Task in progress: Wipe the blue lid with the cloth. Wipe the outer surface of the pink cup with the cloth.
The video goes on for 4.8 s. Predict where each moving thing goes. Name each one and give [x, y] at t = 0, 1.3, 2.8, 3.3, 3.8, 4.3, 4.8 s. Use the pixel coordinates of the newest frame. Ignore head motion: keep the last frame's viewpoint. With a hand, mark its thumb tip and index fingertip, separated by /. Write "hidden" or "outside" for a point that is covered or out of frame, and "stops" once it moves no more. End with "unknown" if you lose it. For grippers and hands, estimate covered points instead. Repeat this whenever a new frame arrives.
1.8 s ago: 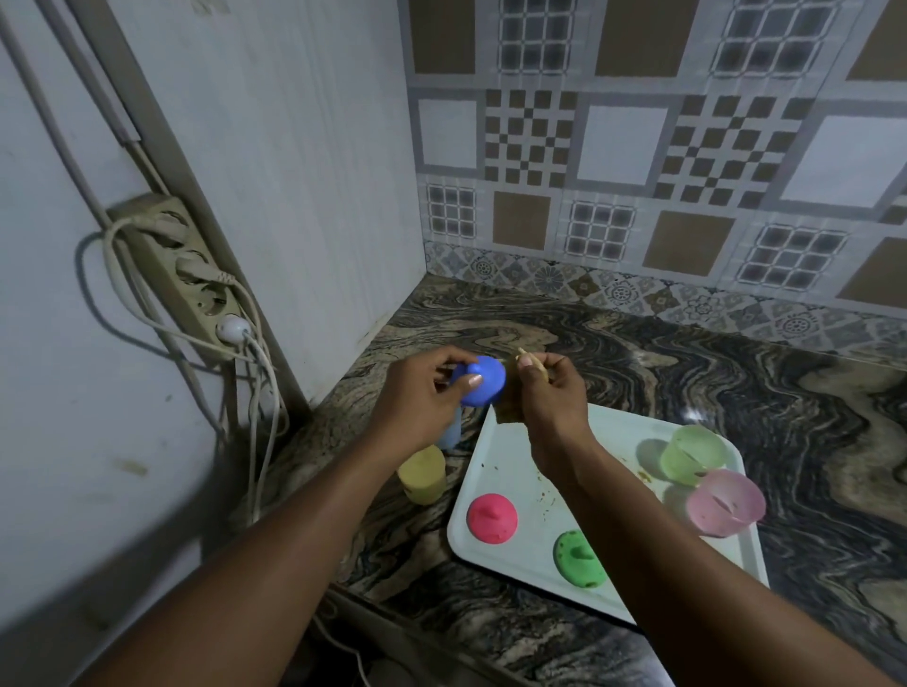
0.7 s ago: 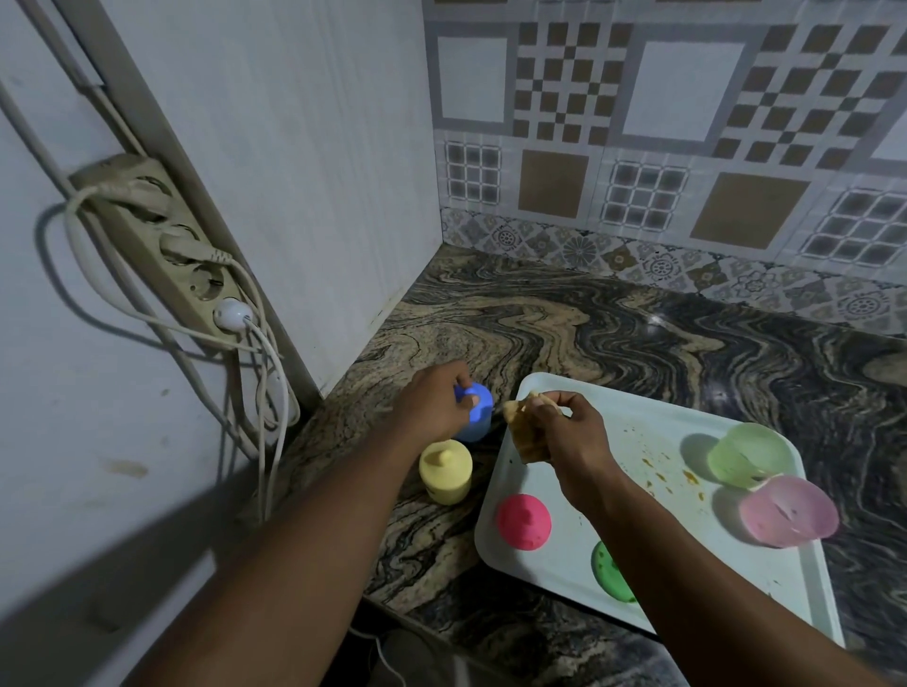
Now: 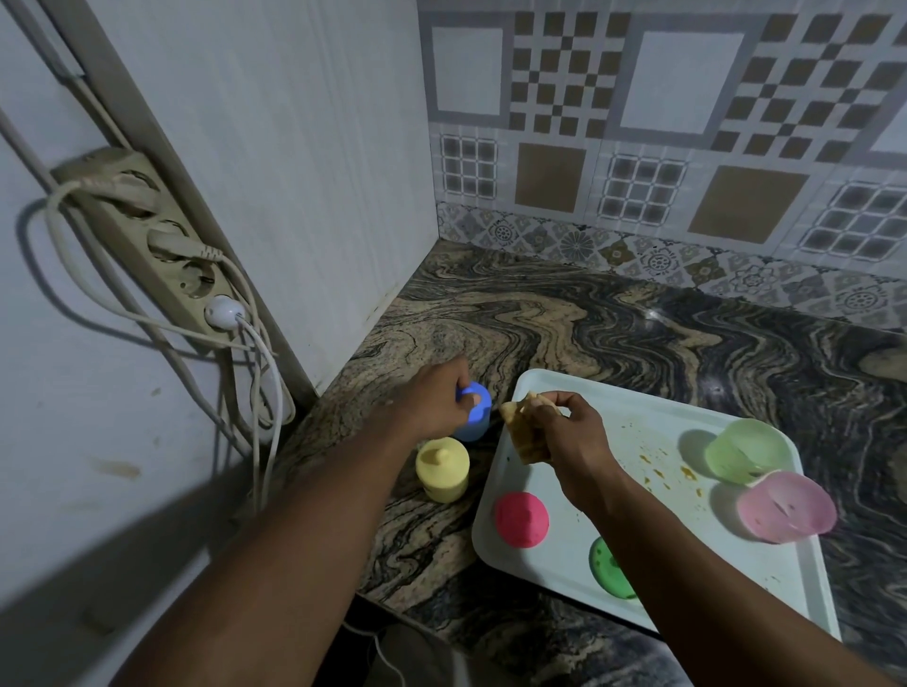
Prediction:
yellow-brown cloth: [526, 428] [845, 439] [654, 509] [641, 479] [645, 453] [679, 346] [643, 349]
pink cup: [785, 507] [785, 507] [631, 449] [624, 420] [621, 397] [631, 376] [601, 389]
left hand: [474, 394]/[462, 391] [745, 452]/[742, 441] [635, 415]/[646, 430] [616, 386]/[642, 400] [623, 367]/[635, 374] [629, 361]/[603, 356] [619, 394]/[595, 353]
right hand: [534, 396]/[531, 405] [877, 414]/[850, 415] [650, 425]/[593, 447] [632, 416]/[570, 436] [638, 397]/[583, 421] [684, 349]/[645, 350] [653, 349]/[625, 368]

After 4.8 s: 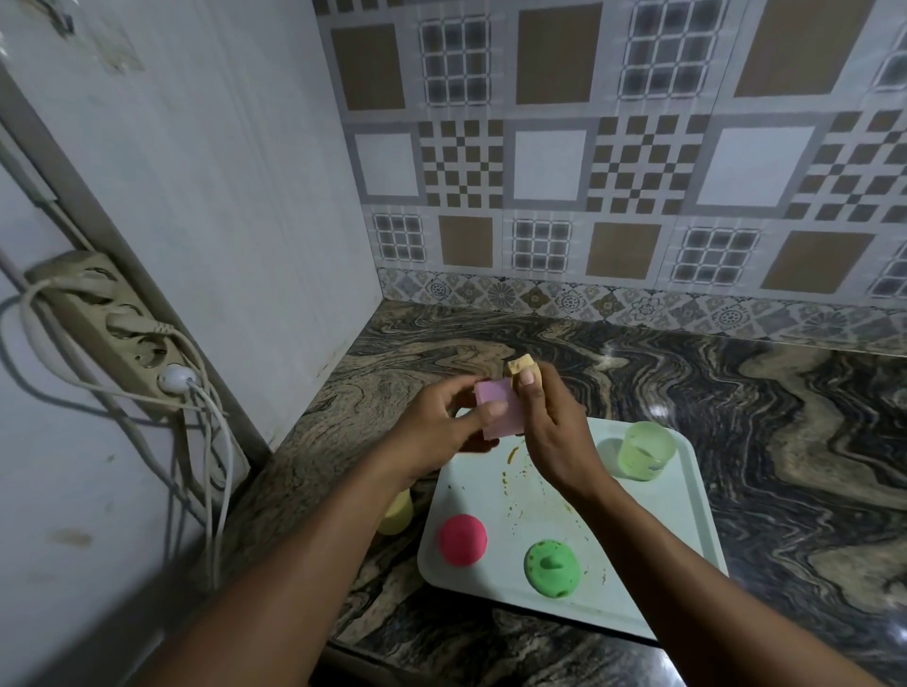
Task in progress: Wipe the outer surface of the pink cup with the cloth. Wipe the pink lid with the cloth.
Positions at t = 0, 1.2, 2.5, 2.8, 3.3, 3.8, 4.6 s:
yellow-brown cloth: [523, 370] [538, 397] [455, 421] [431, 444] [450, 502] [515, 477] [472, 509]
pink cup: [499, 407] [514, 431] [406, 435] [357, 500] [361, 574] [354, 562] [354, 562]
pink lid: [462, 540] [462, 540] [462, 540] [462, 540] [462, 540] [462, 540] [461, 487]
left hand: [507, 407]/[493, 378] [511, 455]/[510, 397] [415, 433]/[411, 397] [374, 498]/[361, 461] [396, 585]/[348, 518] [450, 537]/[455, 508] [452, 474]/[452, 464]
right hand: [528, 368]/[514, 387] [537, 400]/[514, 411] [460, 391]/[446, 420] [436, 409]/[415, 437] [459, 464]/[436, 490] [520, 447]/[508, 463] [496, 527]/[469, 523]

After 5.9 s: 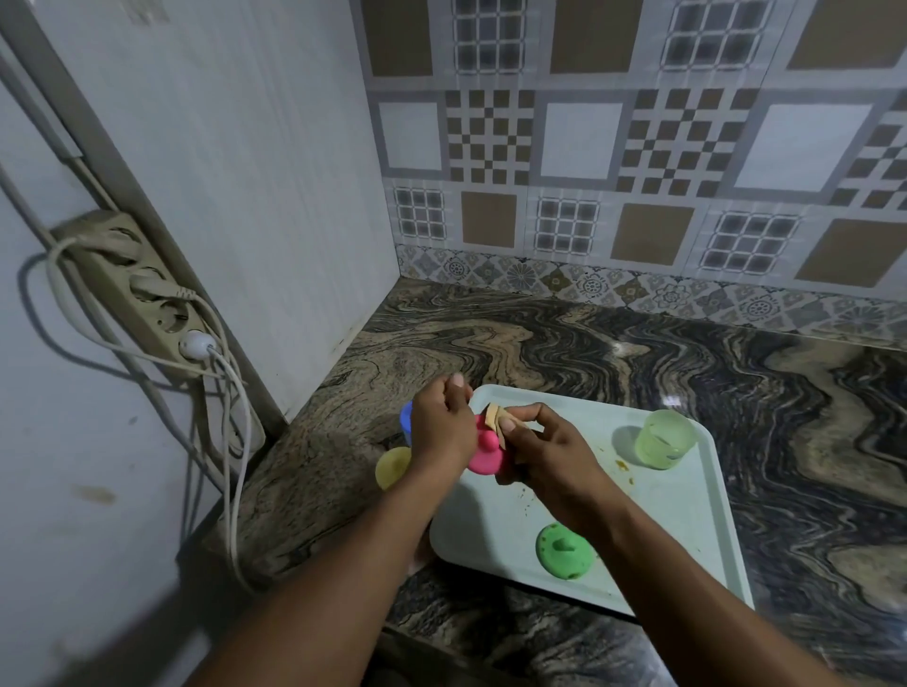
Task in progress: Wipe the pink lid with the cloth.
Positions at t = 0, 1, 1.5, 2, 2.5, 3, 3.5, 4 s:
yellow-brown cloth: [497, 424] [515, 423] [514, 416] [508, 412] [523, 408] [526, 409] [523, 406] [515, 409]
pink lid: [485, 448] [495, 426] [495, 424] [496, 437] [508, 429] [515, 432] [511, 435] [501, 431]
left hand: [452, 371]/[470, 392] [426, 381]/[441, 381] [435, 375]/[468, 386] [446, 377]/[487, 406] [452, 365]/[492, 400] [473, 358]/[506, 397] [483, 362]/[508, 398] [473, 356]/[500, 390]
right hand: [501, 422]/[498, 423] [512, 419]/[512, 424] [513, 415]/[517, 418] [515, 411]/[517, 414] [526, 406]/[528, 408] [532, 412]/[530, 404] [528, 411]/[529, 410] [518, 405]/[522, 401]

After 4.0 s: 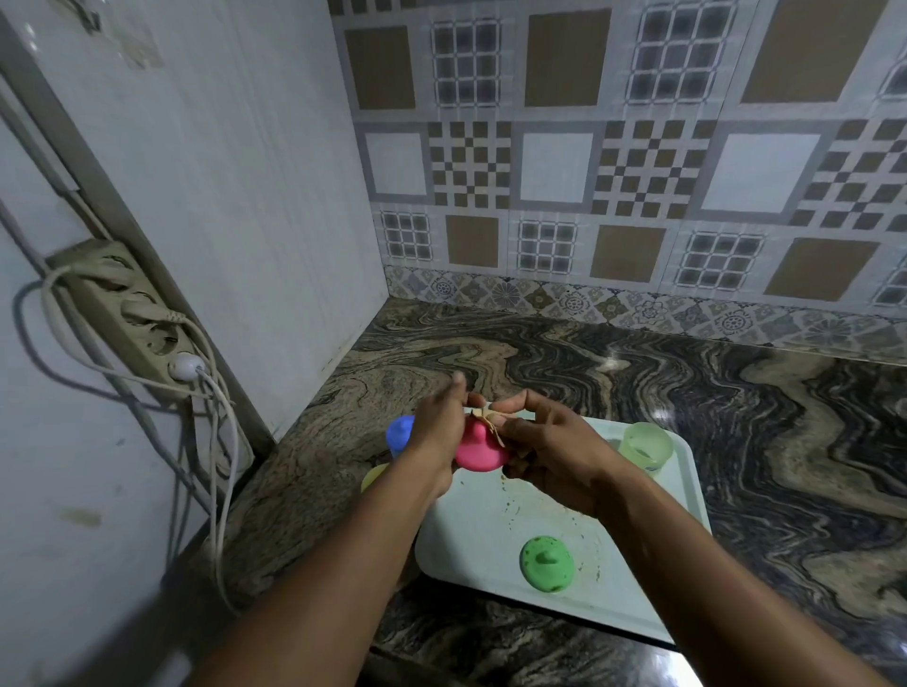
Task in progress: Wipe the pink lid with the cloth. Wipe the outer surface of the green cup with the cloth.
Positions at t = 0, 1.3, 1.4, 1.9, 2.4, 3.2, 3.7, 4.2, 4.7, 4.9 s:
yellow-brown cloth: [492, 424] [476, 411] [465, 414] [446, 478] [443, 496] [437, 520] [535, 451] [722, 452] [716, 456] [677, 439]
pink lid: [479, 445] [445, 433] [436, 439] [362, 520] [364, 552] [371, 538] [366, 532] stops
green cup: [645, 448] [645, 448] [645, 448] [645, 448] [645, 448] [645, 448] [645, 448] [645, 448] [650, 467] [642, 449]
left hand: [453, 373]/[479, 405] [448, 425]/[451, 409] [444, 443]/[444, 415] [371, 521]/[359, 507] [370, 552]/[364, 538] [372, 542]/[368, 521] [466, 476]/[466, 457] [639, 458]/[645, 433] [655, 444]/[649, 451] [651, 414]/[653, 428]
right hand: [494, 419]/[498, 416] [467, 406]/[471, 413] [456, 407]/[461, 417] [452, 445]/[457, 456] [447, 462]/[452, 473] [438, 479]/[422, 503] [544, 438]/[537, 438] [736, 458]/[719, 451] [725, 445]/[702, 447] [693, 413]/[641, 420]

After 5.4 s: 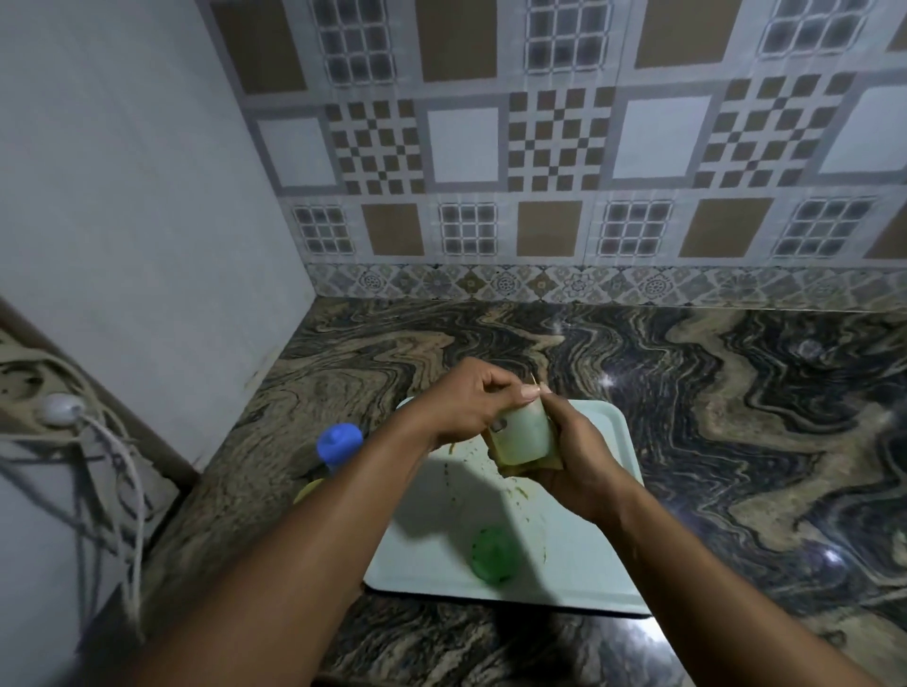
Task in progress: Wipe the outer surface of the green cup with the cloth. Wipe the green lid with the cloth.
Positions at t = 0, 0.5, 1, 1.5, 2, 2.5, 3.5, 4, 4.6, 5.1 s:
yellow-brown cloth: [536, 463] [527, 450] [529, 437] [537, 392] [516, 355] [514, 364] [494, 372] [471, 389] [462, 394] [508, 418]
green cup: [520, 431] [508, 405] [510, 398] [505, 360] [485, 387] [486, 402] [471, 415] [424, 390] [373, 417] [360, 417]
left hand: [534, 387]/[538, 402] [495, 378]/[509, 383] [495, 377]/[505, 381] [487, 356]/[485, 370] [479, 380]/[462, 365] [497, 433]/[485, 372] [471, 446]/[477, 386] [437, 412]/[421, 349] [372, 428]/[372, 383] [453, 456]/[453, 432]
right hand: [542, 387]/[503, 407] [514, 384]/[467, 419] [522, 372]/[477, 402] [552, 361]/[520, 362] [517, 356]/[494, 358] [519, 358]/[493, 372] [498, 363]/[477, 386] [475, 366]/[458, 375] [468, 369]/[461, 384] [513, 380]/[496, 405]

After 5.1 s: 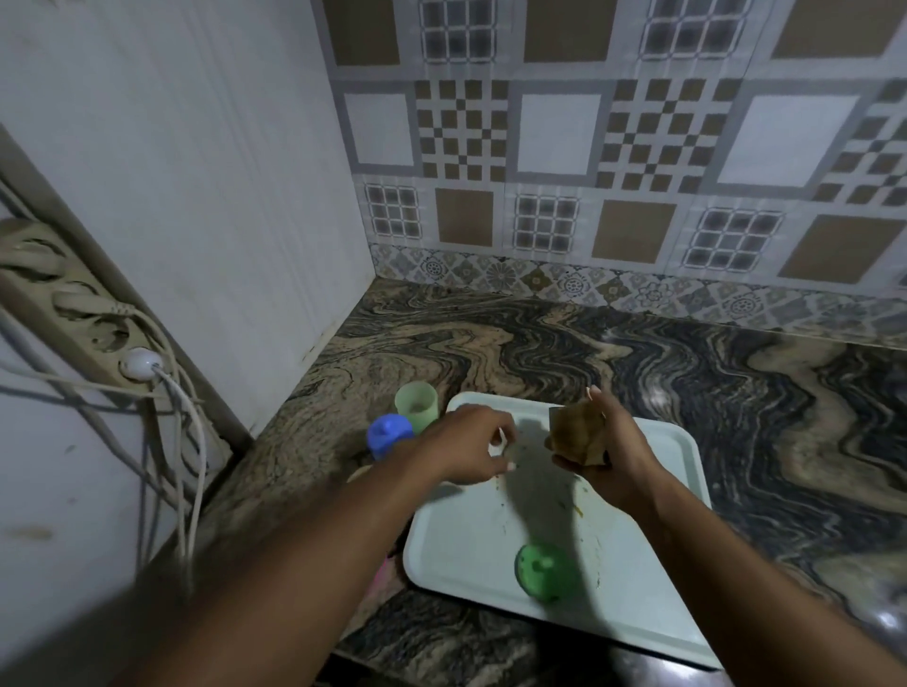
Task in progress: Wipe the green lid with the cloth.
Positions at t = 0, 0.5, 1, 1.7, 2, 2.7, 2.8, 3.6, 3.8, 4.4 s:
yellow-brown cloth: [577, 432] [610, 502] [568, 516] [578, 490] [548, 478] [549, 487] [551, 479] [544, 475] [548, 477] [538, 443]
green lid: [546, 571] [550, 580] [542, 496] [543, 459] [512, 474] [534, 506] [535, 498] [522, 475] [530, 500] [520, 453]
left hand: [514, 464]/[514, 437] [559, 571]/[557, 544] [541, 479]/[535, 479] [535, 453]/[530, 456] [532, 453]/[522, 465] [544, 461]/[545, 464] [541, 454]/[549, 442] [496, 403]/[514, 411] [529, 414]/[551, 455] [486, 368]/[514, 403]
right hand: [587, 392]/[565, 416] [617, 499]/[595, 495] [588, 545]/[559, 490] [612, 450]/[549, 454] [561, 464]/[537, 471] [551, 475]/[553, 471] [554, 471]/[556, 464] [544, 471]/[555, 468] [548, 470]/[558, 462] [536, 439]/[544, 441]

